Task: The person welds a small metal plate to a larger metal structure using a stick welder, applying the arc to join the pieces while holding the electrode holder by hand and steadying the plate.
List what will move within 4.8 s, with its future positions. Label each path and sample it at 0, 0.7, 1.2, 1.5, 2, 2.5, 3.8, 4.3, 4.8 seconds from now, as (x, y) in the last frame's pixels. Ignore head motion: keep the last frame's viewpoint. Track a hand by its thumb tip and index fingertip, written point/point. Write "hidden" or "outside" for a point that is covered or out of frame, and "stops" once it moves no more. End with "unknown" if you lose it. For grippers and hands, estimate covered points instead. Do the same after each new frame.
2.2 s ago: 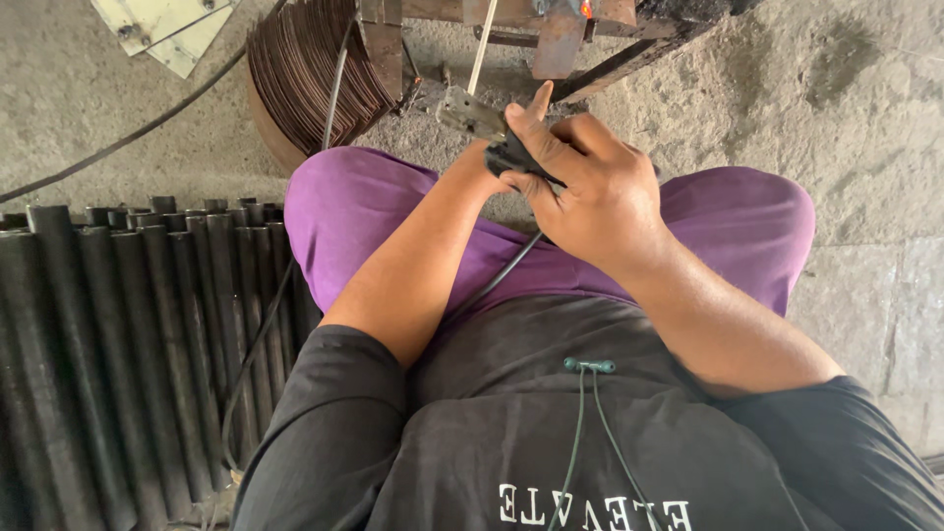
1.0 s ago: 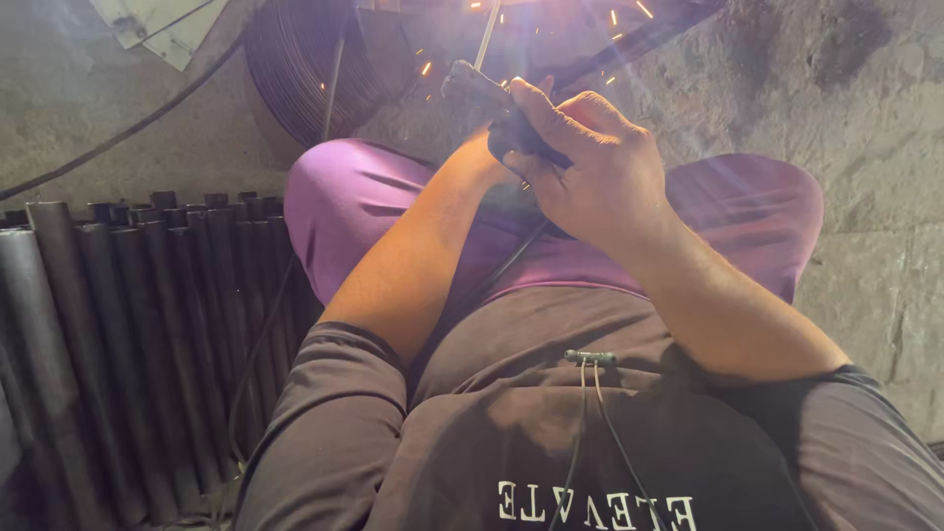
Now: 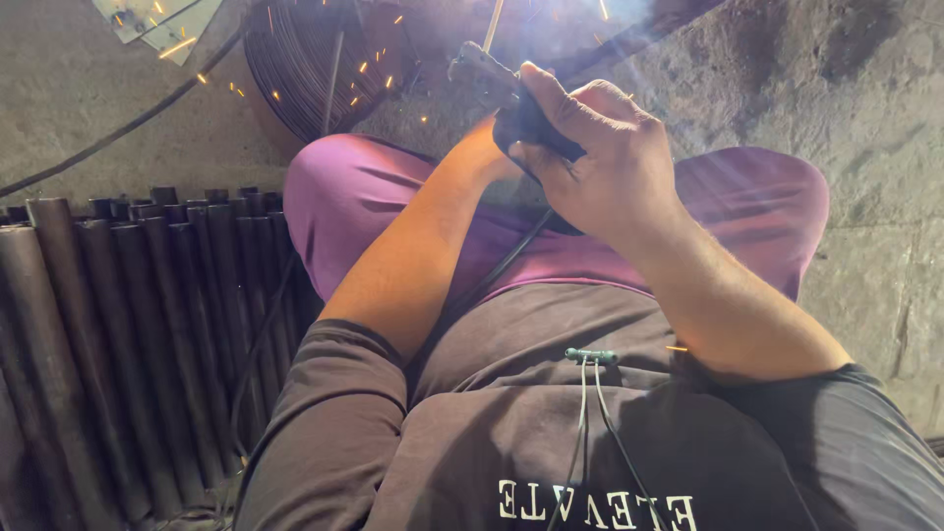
black electrode holder with welding rod: (515, 100) (518, 99) (511, 119) (518, 150) (515, 139) (509, 138) (505, 134) (512, 132) (571, 109)
left hand: (567, 135)/(582, 109) (569, 149)/(583, 130) (555, 137)/(562, 115) (547, 128)/(551, 105) (559, 137)/(564, 110) (562, 131)/(566, 104) (562, 119)/(565, 100) (553, 132)/(561, 98) (531, 161)/(531, 126)
right hand: (518, 150)/(529, 66) (520, 147)/(534, 62) (515, 164)/(526, 86) (523, 192)/(528, 116) (521, 181)/(524, 107) (522, 181)/(516, 108) (513, 170)/(512, 98) (522, 180)/(521, 101) (554, 155)/(577, 75)

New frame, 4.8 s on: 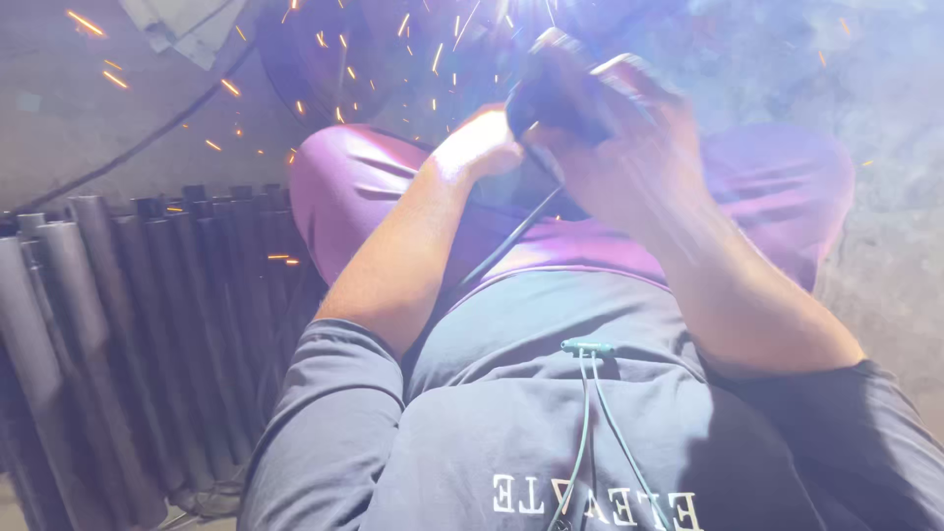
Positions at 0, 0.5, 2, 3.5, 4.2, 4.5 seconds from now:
black electrode holder with welding rod: (553, 89) (833, 48) (760, 59) (758, 57) (747, 61) (756, 60)
left hand: (538, 148)/(538, 112) (516, 156)/(508, 111) (503, 158)/(492, 120) (491, 160)/(481, 128) stops
right hand: (539, 136)/(555, 53) (788, 55)/outside (730, 61)/(766, 21) (733, 56)/(757, 40) (725, 58)/(746, 53) (731, 54)/(756, 40)

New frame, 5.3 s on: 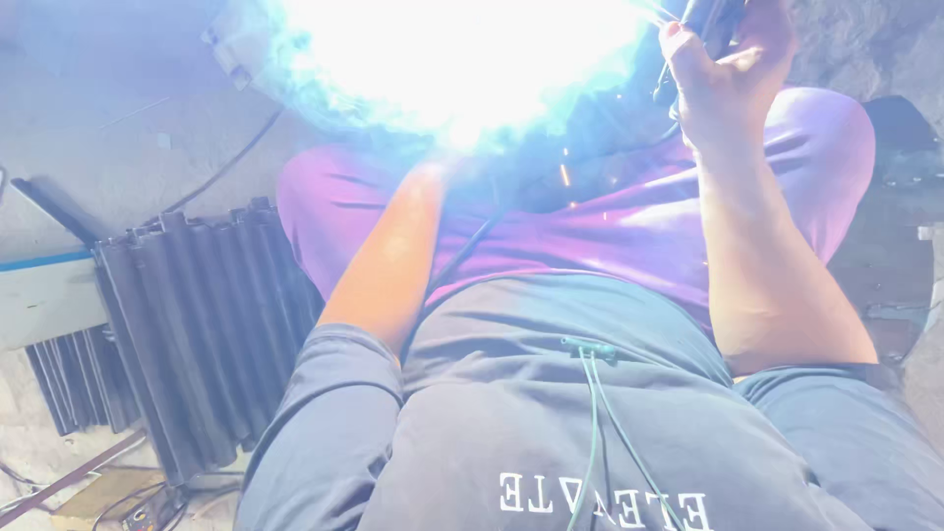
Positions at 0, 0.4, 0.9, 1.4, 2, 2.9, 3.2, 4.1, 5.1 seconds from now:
black electrode holder with welding rod: (705, 32) (705, 26) outside outside outside outside outside outside outside
left hand: (504, 151)/(496, 121) (488, 79)/(493, 71) (461, 34)/(507, 40) (395, 2)/(432, 34) (378, 8)/(402, 39) (384, 47)/(393, 52) (384, 57)/(386, 54) (381, 41)/(388, 50) (383, 45)/(391, 56)
right hand: (676, 25)/(699, 10) (725, 7)/(732, 5) outside outside outside outside outside outside outside

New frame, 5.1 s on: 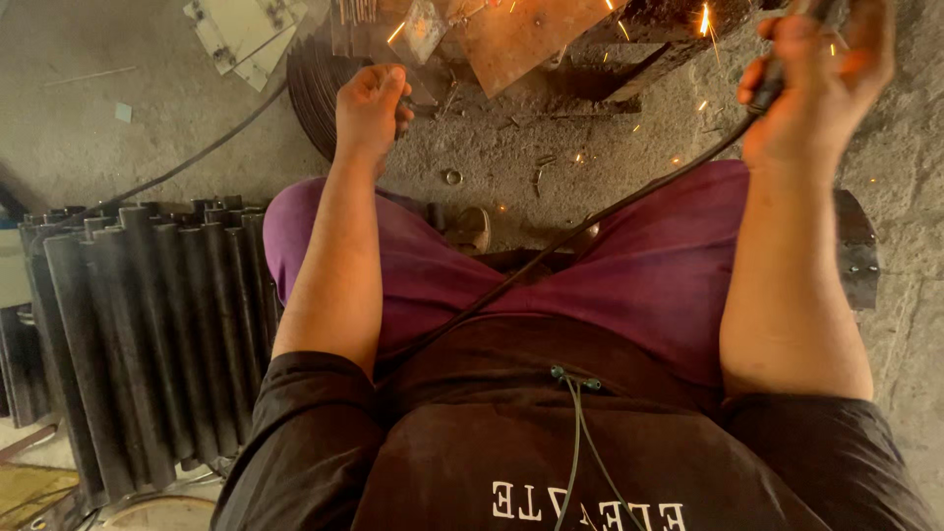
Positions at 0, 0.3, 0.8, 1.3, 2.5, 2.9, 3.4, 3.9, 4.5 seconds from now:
black electrode holder with welding rod: (789, 52) (892, 153) (827, 265) (851, 276) (851, 276) (851, 276) (851, 276) (851, 276) hidden
curved rusty plate with welded bracket: (524, 30) (530, 17) outside outside outside outside (857, 296) (857, 296) hidden
left hand: (396, 71)/(402, 83) (396, 49)/(408, 62) (410, 20)/(416, 41) outside outside/(752, 5) (484, 1)/(498, 19) (428, 21)/(439, 36) (403, 39)/(417, 47) (291, 106)/(301, 109)
right hand: (792, 37)/outside (940, 155)/(877, 147) (850, 262)/(845, 265) (910, 257)/(913, 241) outside outside (743, 256)/(722, 249) (836, 275)/(816, 276) (867, 170)/(867, 166)

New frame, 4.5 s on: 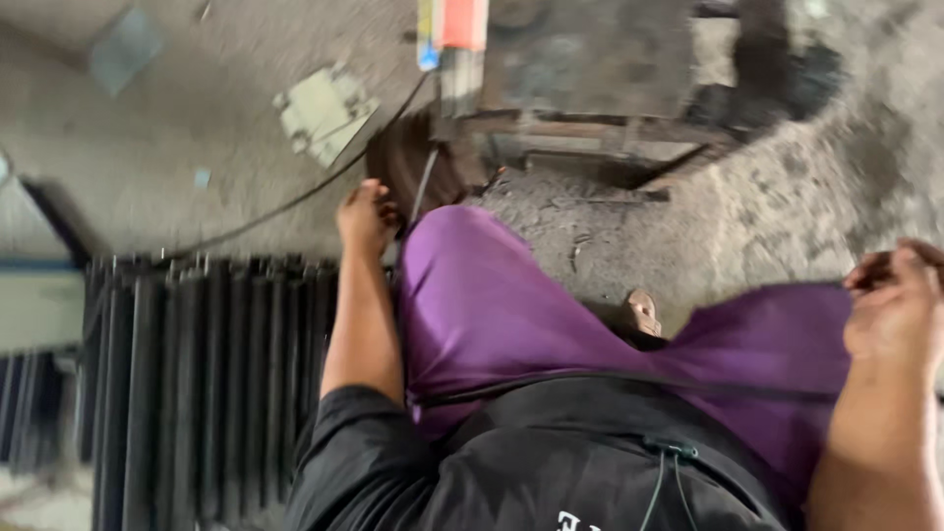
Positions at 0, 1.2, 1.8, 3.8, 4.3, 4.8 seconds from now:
curved rusty steel plate: hidden (368, 190) (270, 146) (579, 66) (582, 63) (579, 115)
small bent dark metal bracket: hidden hidden hidden outside outside (592, 147)
left hand: (370, 177)/(376, 181) (373, 217)/(371, 211) (256, 224)/(264, 214) (552, 150)/(562, 129) (567, 156)/(567, 129) (592, 176)/(589, 182)
right hand: (899, 256)/(899, 253) (672, 208)/(668, 197) (647, 226)/(642, 216) outside outside (612, 207)/(668, 151)

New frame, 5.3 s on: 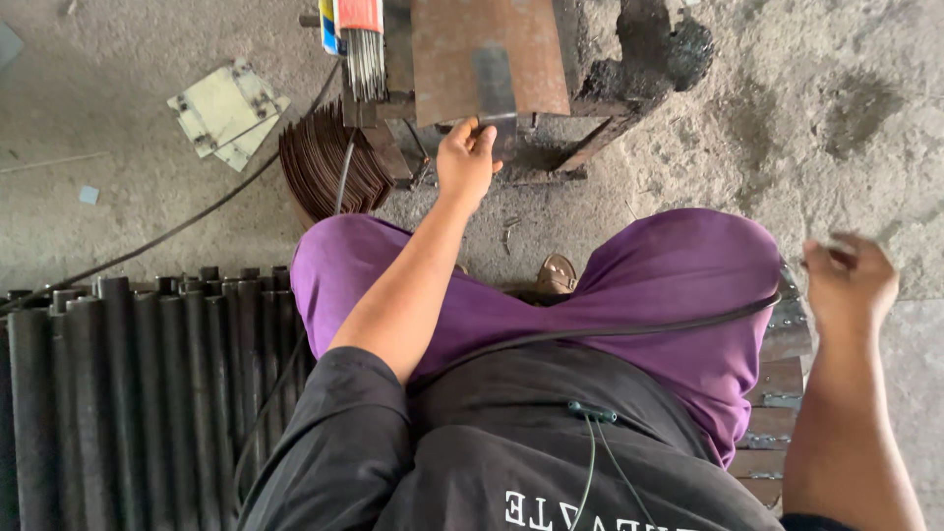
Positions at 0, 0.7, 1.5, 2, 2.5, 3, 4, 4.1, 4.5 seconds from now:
black electrode holder with welding rod: hidden hidden hidden (695, 176) (662, 169) stops
right hand: (806, 244)/(822, 238) (760, 257)/(736, 241) unknown

